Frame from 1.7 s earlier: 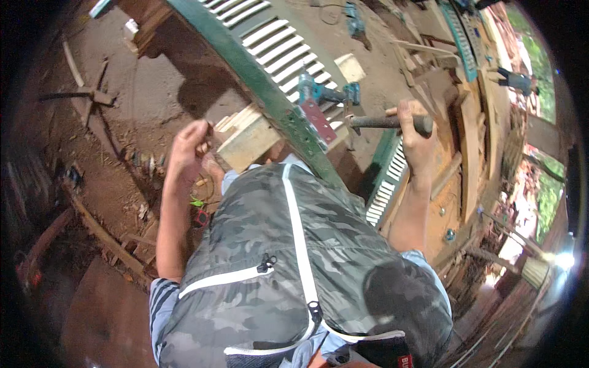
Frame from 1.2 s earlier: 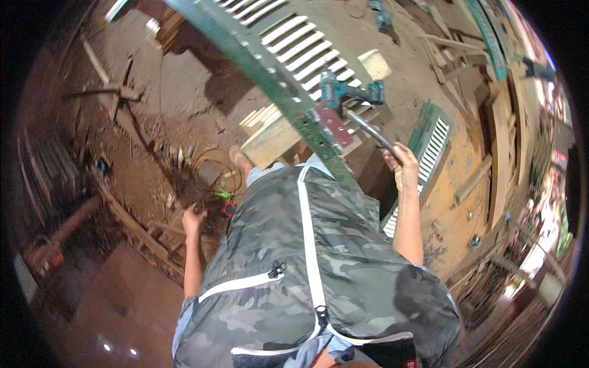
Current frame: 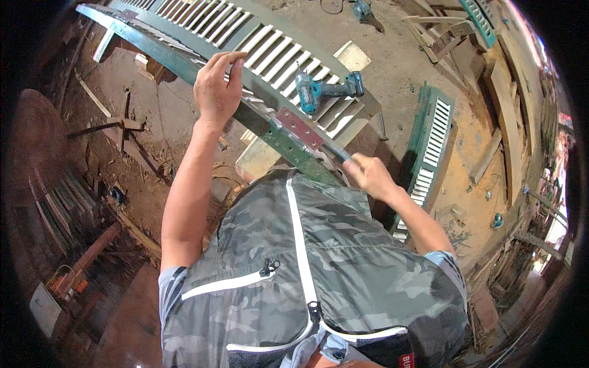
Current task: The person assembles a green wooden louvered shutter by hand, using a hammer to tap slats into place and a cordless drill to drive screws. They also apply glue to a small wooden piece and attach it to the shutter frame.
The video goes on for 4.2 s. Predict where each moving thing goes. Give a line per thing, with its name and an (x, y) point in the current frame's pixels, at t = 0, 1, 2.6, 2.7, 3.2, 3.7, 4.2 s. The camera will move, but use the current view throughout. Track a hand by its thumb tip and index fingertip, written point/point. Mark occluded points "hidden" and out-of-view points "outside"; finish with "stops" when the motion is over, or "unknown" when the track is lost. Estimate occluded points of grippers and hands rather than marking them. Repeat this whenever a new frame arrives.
claw hammer: (335, 150) (361, 134) (325, 133) (326, 134) (410, 148) (403, 114) (394, 84)
green louvered shutter: (207, 75) (202, 73) (217, 82) (216, 81) (200, 77) (213, 76) (213, 68)
left hand: (241, 61)/(243, 55) (277, 129)/(278, 97) (296, 169)/(288, 198) (297, 170)/(287, 197) (288, 122)/(265, 119) (282, 101)/(272, 101) (264, 83)/(255, 97)
right hand: (346, 163)/(352, 168) (365, 149)/(371, 158) (340, 152)/(333, 145) (343, 153)/(336, 144) (412, 164)/(405, 140) (321, 180)/(328, 155) (313, 183)/(313, 152)

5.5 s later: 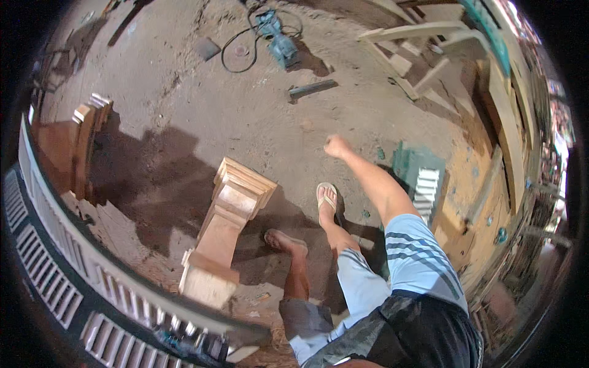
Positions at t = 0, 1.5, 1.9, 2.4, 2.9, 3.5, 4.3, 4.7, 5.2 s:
claw hammer: (311, 89) outside outside hidden hidden hidden hidden hidden hidden
green louvered shutter: (83, 327) (101, 340) (94, 337) (94, 336) (105, 347) outside stops
right hand: (326, 148)/(327, 143) outside outside outside unknown

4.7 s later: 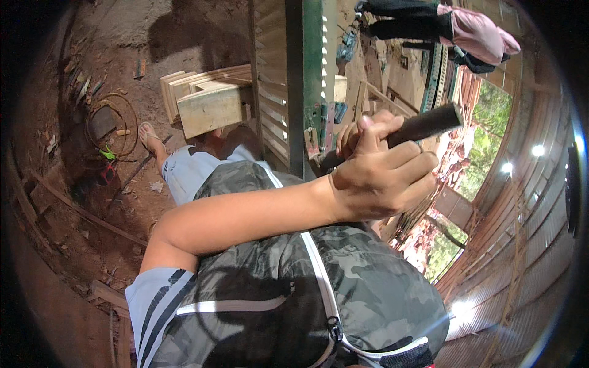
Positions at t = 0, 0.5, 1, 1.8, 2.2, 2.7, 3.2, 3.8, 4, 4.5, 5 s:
claw hammer: (390, 136) (440, 114) (380, 145) (392, 130) (372, 207) (384, 219) (343, 152) (310, 138) (309, 140) (279, 150) (280, 156)
green louvered shutter: (290, 64) (290, 64) (290, 64) (306, 89) (292, 63) (314, 45) (314, 45) (324, 33) (324, 29) (329, 18) (279, 9)
left hand: (416, 188)/(417, 181) (407, 102)/(419, 69) (361, 164)/(370, 142) (362, 71)/(350, 56) (332, 52)/(308, 47) (301, 124)/(285, 107) (110, 88)/(106, 84) (303, 124)/(293, 93) (305, 122)/(296, 93) (314, 122)/(302, 104) (287, 7)/(245, 0)
right hand: (411, 115)/(407, 125) (403, 99)/(401, 108) (413, 196)/(422, 155) (475, 85)/(451, 85) (437, 242)/(422, 245) (423, 243)/(410, 242) (385, 149)/(374, 165) (348, 135)/(338, 150) (342, 137)/(325, 142) (282, 169)/(288, 165) (270, 175)/(270, 179)

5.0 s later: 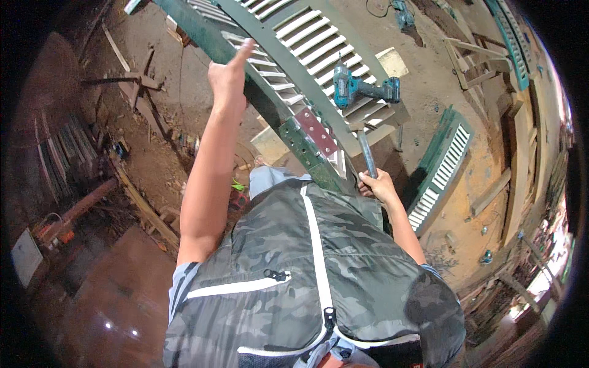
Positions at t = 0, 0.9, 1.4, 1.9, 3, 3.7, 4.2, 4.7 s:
claw hammer: (366, 153) (322, 217) (278, 188) (300, 173) (374, 223) (369, 245) (397, 219) (412, 173)
green louvered shutter: (241, 57) (219, 83) (219, 83) (219, 81) (255, 99) stops
metal bar with T-shaped head: (400, 138) (400, 138) (400, 138) (400, 138) (400, 138) (400, 128) (416, 191) (294, 149)
left hand: (247, 48)/(231, 60) (239, 133)/(234, 118) (244, 154)/(239, 146) (247, 154)/(246, 158) (328, 193)/(325, 186) (390, 136)/(394, 136) (422, 197)/(422, 192) (318, 134)/(312, 130)
right hand: (361, 174)/(363, 178) (306, 228)/(309, 236) (275, 201)/(283, 199) (294, 189)/(297, 189) (366, 230)/(363, 234) (365, 239)/(365, 241) (391, 224)/(388, 231) (411, 179)/(408, 183)

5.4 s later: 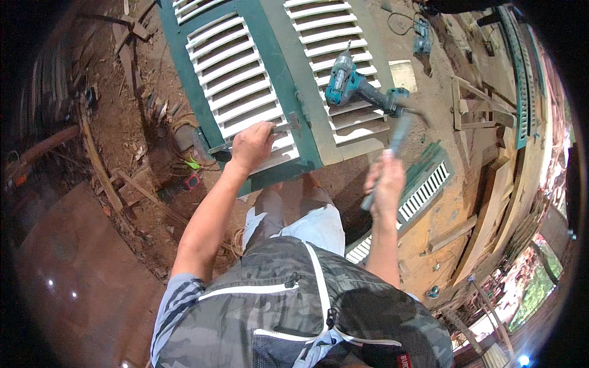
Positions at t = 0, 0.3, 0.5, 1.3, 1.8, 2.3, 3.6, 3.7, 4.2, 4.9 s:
claw hammer: (394, 149) (363, 160) (366, 167) (383, 170) (447, 180) (394, 165) (291, 189) (287, 188) (283, 198) (293, 122)
green louvered shutter: (225, 64) (225, 64) (225, 64) (225, 64) (225, 64) (225, 64) (225, 64) (225, 64) (199, 29) (216, 28)
metal bar with T-shaped head: (255, 137) (255, 142) (255, 135) (252, 137) (251, 135) (251, 130) (307, 131) (307, 131) (307, 131) (318, 126)
left hand: (272, 136)/(272, 127) (276, 140)/(274, 134) (278, 134)/(276, 126) (274, 132)/(270, 126) (274, 135)/(270, 128) (271, 130)/(265, 126) (222, 138)/(218, 140) (223, 139)/(219, 140) (218, 94)/(230, 98) (199, 94)/(206, 104)
right hand: (384, 153)/(378, 167) (360, 162)/(358, 174) (352, 159)/(349, 168) (360, 157)/(357, 169) (442, 174)/(422, 176) (379, 156)/(367, 166) (272, 198)/(276, 197) (270, 202)/(274, 204) (263, 201)/(265, 206) (307, 135)/(306, 125)

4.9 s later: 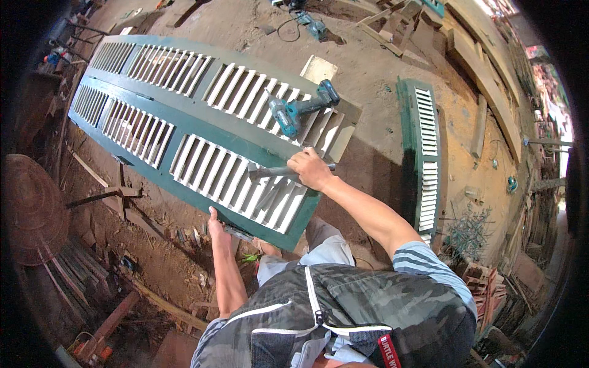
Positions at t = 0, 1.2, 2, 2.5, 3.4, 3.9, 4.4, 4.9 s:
claw hammer: (283, 171) (352, 200) (378, 152) (384, 200) (321, 176) (323, 173) (350, 189) (346, 189)
green louvered shutter: (182, 156) (145, 164) (183, 122) (179, 122) (177, 123) (184, 126) (189, 120) (190, 120)
metal bar with T-shaped head: (299, 158) (201, 107) hidden hidden hidden hidden hidden hidden
left hand: (210, 205)/(221, 208) (220, 191)/(226, 194) (288, 131)/(277, 101) (274, 120)/(271, 98) (276, 105)/(281, 98) (277, 104)/(279, 98) (287, 97)/(288, 95) (286, 96)/(286, 96)
right hand: (300, 170)/(293, 166) (333, 215)/(344, 215) (353, 176)/(361, 167) (367, 215)/(372, 211) (314, 196)/(328, 196) (313, 191)/(330, 198) (339, 204)/(343, 209) (329, 201)/(339, 202)

